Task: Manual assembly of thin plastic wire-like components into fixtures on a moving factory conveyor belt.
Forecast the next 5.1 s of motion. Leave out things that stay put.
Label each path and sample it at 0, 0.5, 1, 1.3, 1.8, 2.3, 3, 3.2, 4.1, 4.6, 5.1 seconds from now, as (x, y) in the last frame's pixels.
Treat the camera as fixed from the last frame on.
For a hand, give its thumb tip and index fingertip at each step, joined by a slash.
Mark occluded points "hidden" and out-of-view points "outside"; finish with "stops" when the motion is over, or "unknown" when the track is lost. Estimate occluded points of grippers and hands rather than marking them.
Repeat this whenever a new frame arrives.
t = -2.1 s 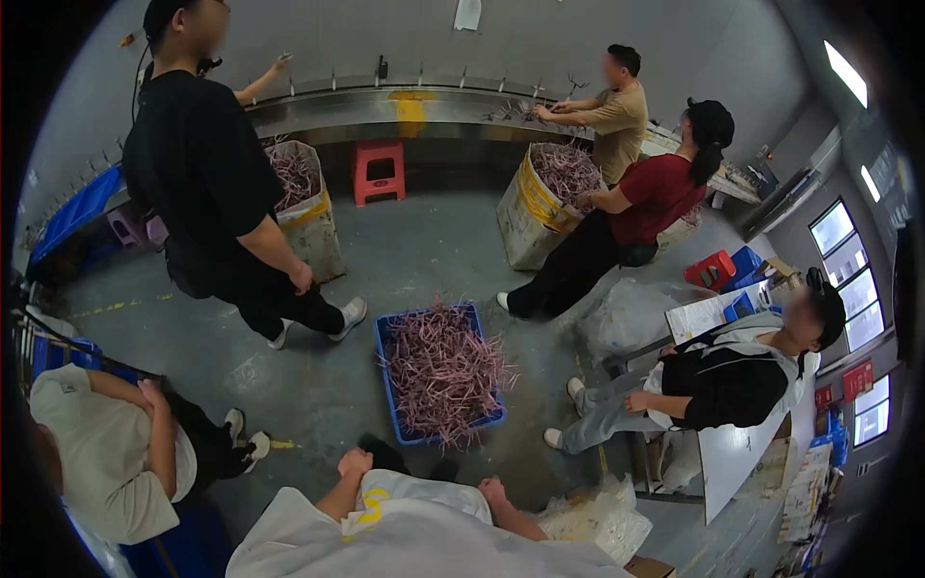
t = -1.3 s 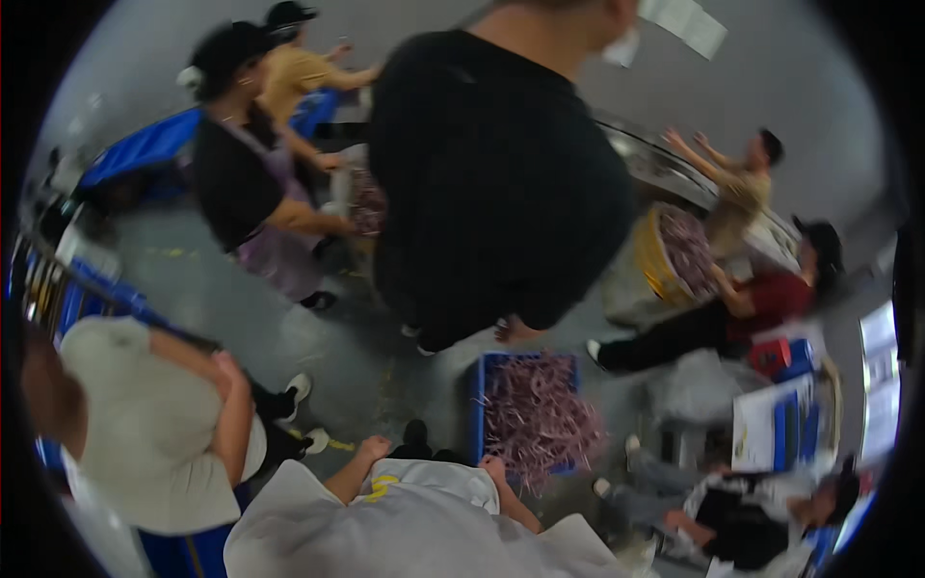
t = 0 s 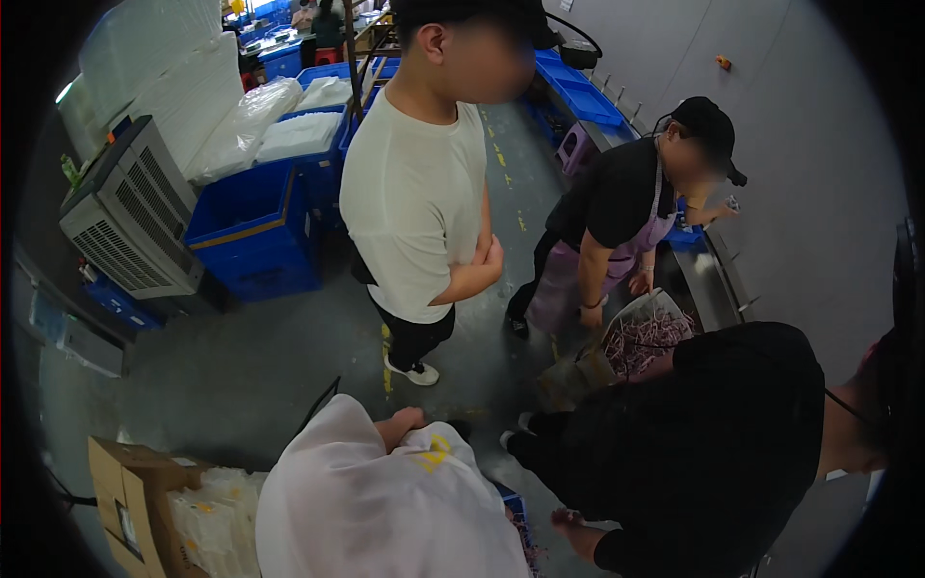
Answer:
left hand: (427, 423)/(419, 418) (455, 401)/(450, 401) (461, 404)/(455, 400) (451, 401)/(445, 396) (387, 432)/(378, 428) (429, 436)/(419, 435) (492, 436)/(480, 435) (531, 434)/(518, 437) (577, 463)/(567, 464) (591, 477)/(579, 475) (597, 472)/(588, 470)
right hand: (562, 502)/(561, 505) (531, 512)/(529, 514) (499, 524)/(495, 525) (486, 524)/(483, 526) (478, 518)/(476, 519) (487, 522)/(485, 522) (528, 526)/(524, 529) (542, 531)/(538, 534) (535, 554)/(527, 555) (565, 556)/(558, 556) (562, 549)/(553, 552)

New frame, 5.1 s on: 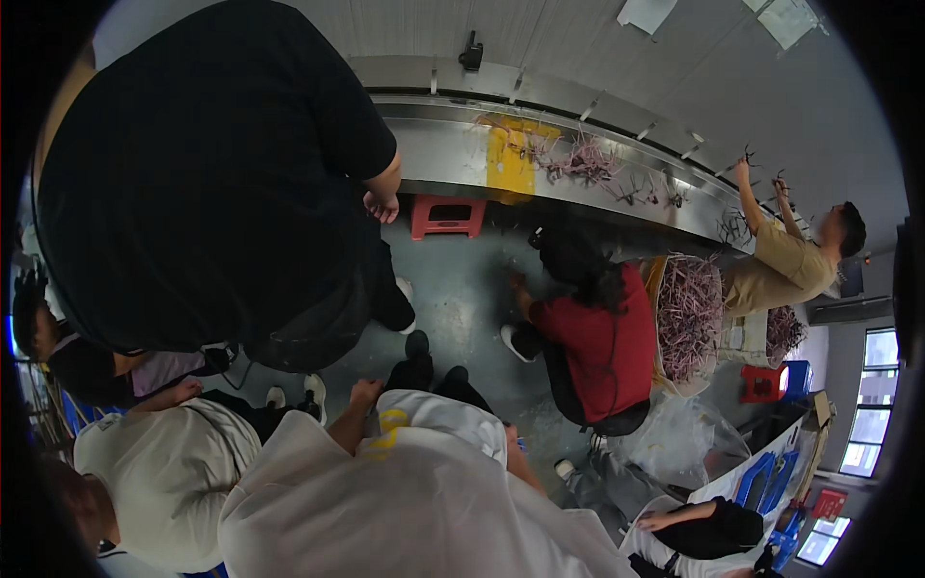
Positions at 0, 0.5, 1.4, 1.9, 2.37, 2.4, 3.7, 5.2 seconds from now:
thin pink plastic frame piece: hidden hidden hidden hidden hidden hidden (547, 178) (532, 137)
left hand: (381, 381)/(379, 384) (388, 389)/(385, 391) (399, 336)/(396, 340) (486, 204)/(490, 209) (461, 240)/(461, 246) (458, 241)/(458, 246) (414, 267)/(417, 269) (513, 141)/(515, 137)
right hand: (495, 419)/(498, 422) (503, 418)/(506, 420) (502, 365)/(499, 368) (499, 370)/(496, 370) (509, 281)/(507, 282) (509, 268)/(506, 269) (548, 182)/(556, 183) (539, 146)/(531, 146)

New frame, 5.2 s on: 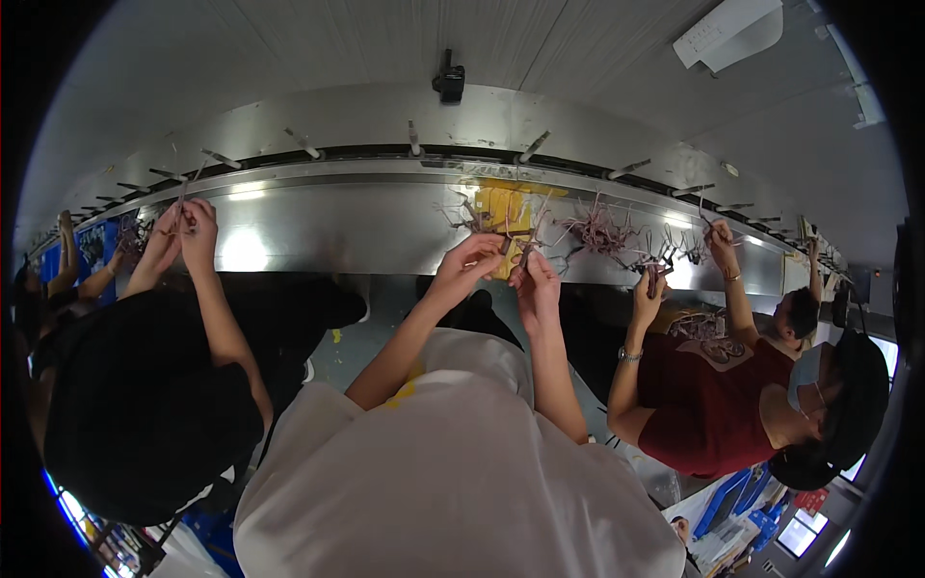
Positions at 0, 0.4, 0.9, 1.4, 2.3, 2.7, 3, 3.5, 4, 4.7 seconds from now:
thin pink plastic frame piece: (523, 241) (511, 234) (534, 247) (553, 276) (537, 270) (543, 249) (537, 173) (467, 108) (563, 122) (657, 171)
thin pink plastic frame piece: hidden hidden hidden hidden (509, 224) (448, 237) (437, 274) (445, 286) (436, 273) (428, 270)
left hand: (495, 254)/(501, 241) (481, 250)/(486, 247) (466, 250)/(467, 246) (492, 249)/(496, 249) (506, 233)/(504, 229) (454, 243)/(447, 241) (435, 276)/(440, 271) (445, 295)/(452, 286) (435, 278)/(439, 272) (434, 277)/(438, 273)
right hand: (533, 252)/(522, 252) (512, 238)/(505, 239) (537, 248)/(528, 245) (556, 288)/(544, 284) (543, 271)/(530, 269) (541, 256)/(531, 255) (535, 185)/(527, 175) (464, 128)/(467, 118) (550, 134)/(557, 131) (651, 171)/(657, 171)

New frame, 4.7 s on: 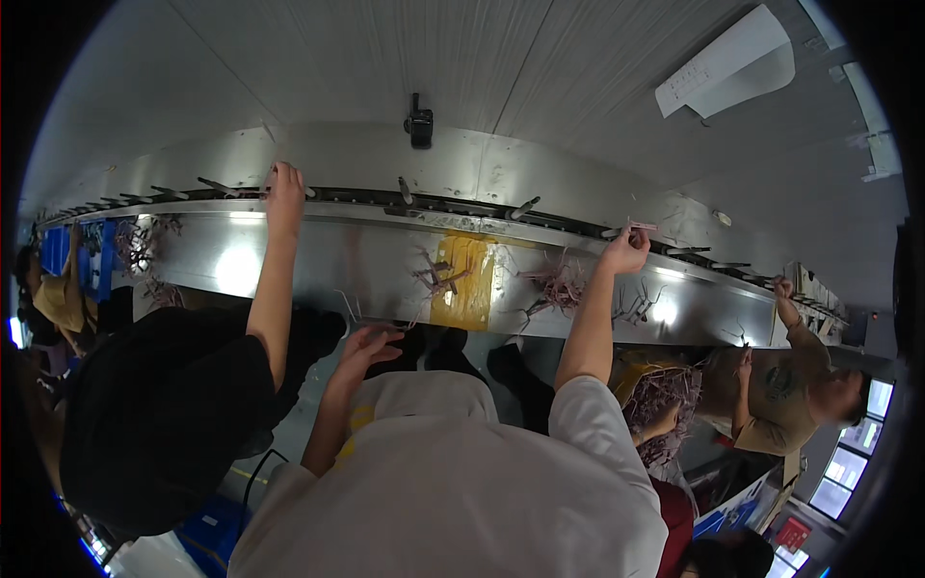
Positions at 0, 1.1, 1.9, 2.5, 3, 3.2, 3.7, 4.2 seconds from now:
thin pink plastic frame piece: (379, 322) (462, 281) (591, 194) (612, 201) (670, 239) (624, 209) (602, 206) (682, 235)
left hand: (383, 331)/(389, 325) (451, 279)/(460, 277) (412, 288)/(429, 295) (411, 288)/(426, 293) (411, 291)/(426, 296) (408, 294)/(424, 298) (408, 303)/(424, 307) (408, 295)/(423, 299)
right hand: (629, 227)/(635, 227) (464, 292)/(465, 281) (577, 202)/(582, 198) (595, 211)/(602, 207) (666, 233)/(669, 232) (616, 215)/(622, 210) (595, 208)/(600, 204) (674, 232)/(681, 231)

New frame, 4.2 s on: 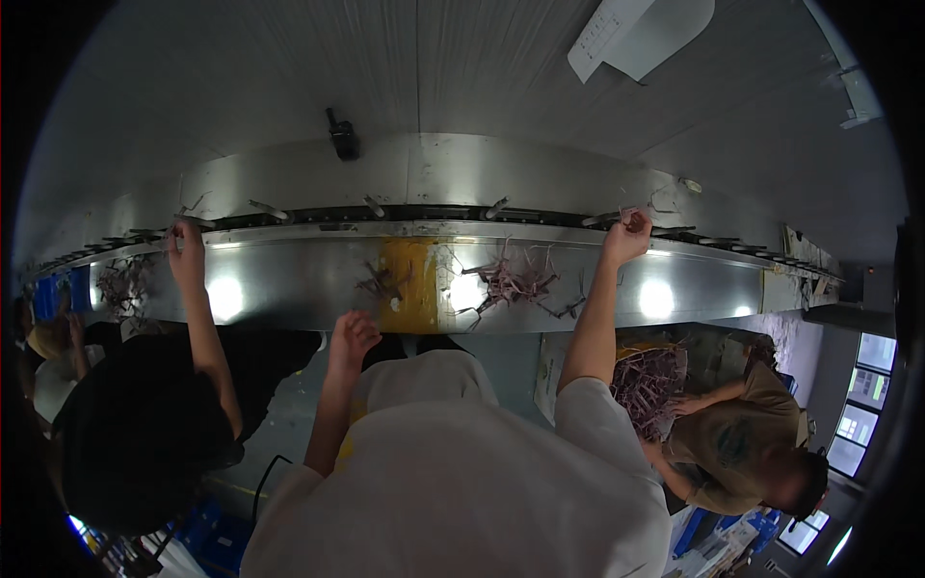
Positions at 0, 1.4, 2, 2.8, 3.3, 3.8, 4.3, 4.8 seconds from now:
thin pink plastic frame piece: hidden (402, 282) (424, 299) (397, 182) (496, 191) (590, 209) hidden hidden
left hand: (346, 312)/(363, 314) (408, 287)/(402, 282) (420, 309)/(426, 293) (321, 319)/(334, 315) (326, 315)/(339, 314) (387, 299)/(387, 290) (398, 297)/(390, 281) (389, 301)/(372, 268)
right hand: (626, 211)/(634, 209) (444, 304)/(441, 300) (436, 303)/(430, 303) (393, 201)/(398, 192) (495, 199)/(502, 194) (537, 263)/(559, 251) (443, 321)/(441, 314) (405, 292)/(403, 282)

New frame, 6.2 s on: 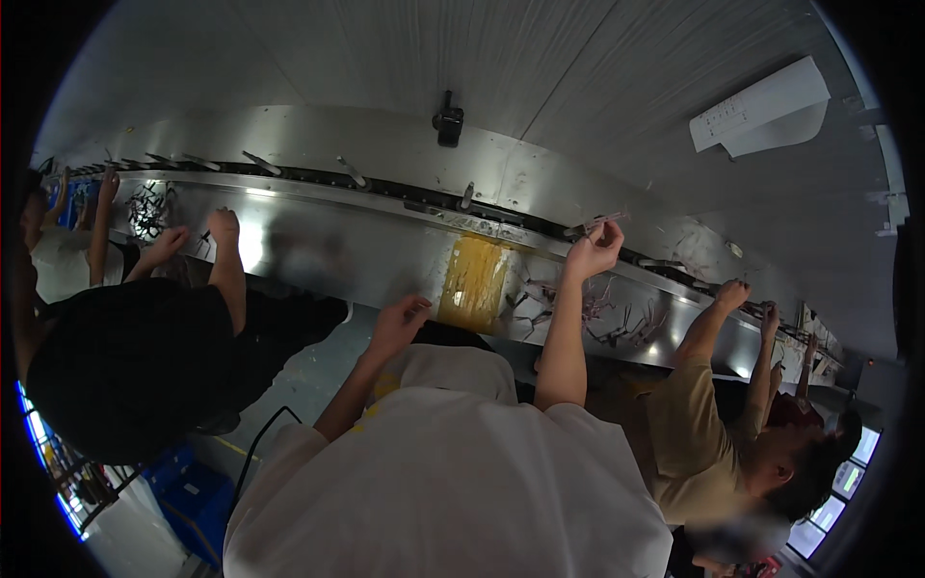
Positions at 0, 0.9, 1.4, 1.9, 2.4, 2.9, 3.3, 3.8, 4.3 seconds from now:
thin pink plastic frame piece: (600, 221) (713, 252) (645, 242) (640, 249) (588, 244) (452, 196) (461, 166) (563, 210) (646, 251)
left hand: (425, 313)/(426, 307) (412, 323)/(414, 320) (420, 324)/(423, 322) (414, 324)/(417, 322) (435, 315)/(438, 312) (422, 301)/(425, 300) (403, 311)/(407, 310) (411, 303)/(414, 303) (403, 303)/(407, 304)
right hand: (599, 224)/(605, 221) (715, 254)/(721, 256) (645, 239)/(651, 240) (640, 246)/(644, 244) (573, 245)/(588, 239) (449, 220)/(452, 206) (462, 184)/(464, 174) (568, 216)/(575, 213) (646, 248)/(651, 250)

